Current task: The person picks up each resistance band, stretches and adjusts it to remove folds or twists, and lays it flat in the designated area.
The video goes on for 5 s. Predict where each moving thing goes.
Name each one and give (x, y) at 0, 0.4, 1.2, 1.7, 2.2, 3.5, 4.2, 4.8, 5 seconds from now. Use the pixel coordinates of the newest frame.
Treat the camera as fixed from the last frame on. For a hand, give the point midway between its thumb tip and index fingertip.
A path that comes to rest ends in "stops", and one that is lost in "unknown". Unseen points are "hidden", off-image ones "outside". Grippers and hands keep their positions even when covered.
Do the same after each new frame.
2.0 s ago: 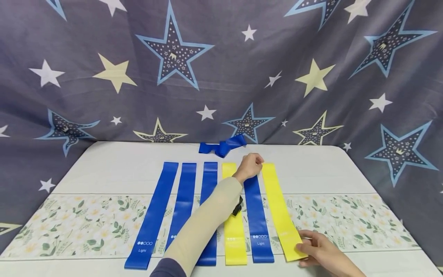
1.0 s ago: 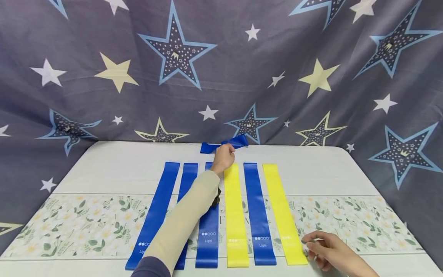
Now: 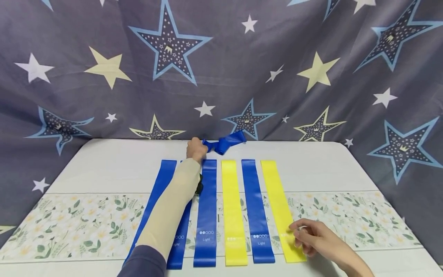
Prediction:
blue resistance band: (222, 145) (223, 147) (228, 149) (234, 143) (239, 139) (233, 155) (224, 164) (225, 182) (228, 186)
left hand: (200, 147) (199, 132) (218, 120) (226, 112) (219, 127) (238, 113) (231, 101) (221, 117) (221, 120)
right hand: (285, 229) (277, 225) (244, 178) (230, 147) (251, 140) (240, 155) (215, 177) (224, 200) (226, 203)

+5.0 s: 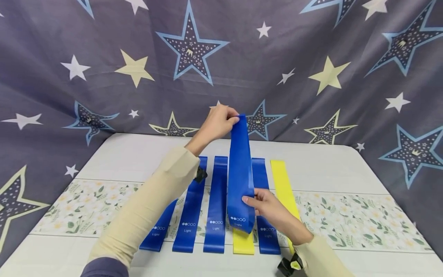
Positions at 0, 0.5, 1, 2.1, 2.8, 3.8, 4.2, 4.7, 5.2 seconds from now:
blue resistance band: (240, 172) (240, 175) (241, 184) (251, 189) (265, 193) (298, 198) (305, 199) (308, 196) (309, 202)
left hand: (235, 117) (232, 120) (232, 135) (237, 136) (249, 143) (279, 150) (286, 152) (288, 152) (289, 159)
right hand: (236, 195) (237, 206) (241, 210) (255, 219) (270, 228) (310, 237) (314, 235) (323, 240) (325, 238)

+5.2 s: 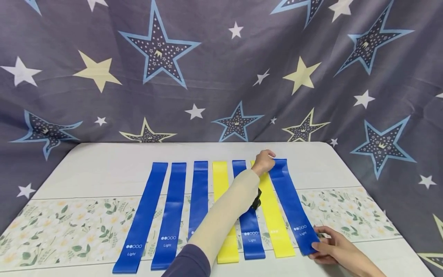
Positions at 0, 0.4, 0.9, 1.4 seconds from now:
right hand: (306, 237) (310, 248) (313, 248) (312, 242)

